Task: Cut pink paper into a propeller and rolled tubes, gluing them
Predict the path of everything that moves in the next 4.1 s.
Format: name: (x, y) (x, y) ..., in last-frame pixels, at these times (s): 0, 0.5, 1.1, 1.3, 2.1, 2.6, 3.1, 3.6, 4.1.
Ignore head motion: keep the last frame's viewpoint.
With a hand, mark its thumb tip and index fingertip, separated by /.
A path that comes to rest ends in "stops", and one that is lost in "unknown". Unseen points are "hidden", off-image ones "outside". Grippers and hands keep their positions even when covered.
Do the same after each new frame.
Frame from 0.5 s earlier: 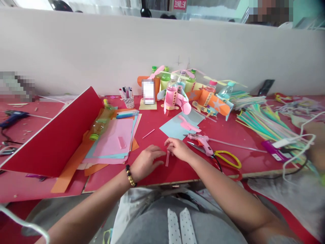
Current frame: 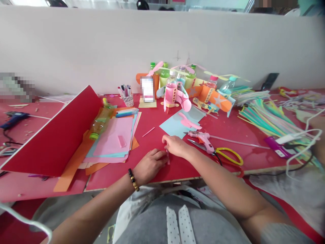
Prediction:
pink hot glue gun: (203, 138) (203, 138) (204, 136) (208, 136) (174, 140) (172, 141) (173, 140) (169, 143) (167, 143)
right hand: (167, 147)/(164, 144) (200, 143)/(200, 141) (206, 142)/(207, 144) (208, 145)/(207, 144) (174, 146)/(172, 150) (174, 147)/(171, 146) (174, 147)/(172, 148) (172, 149)/(169, 148) (169, 149)/(168, 147)

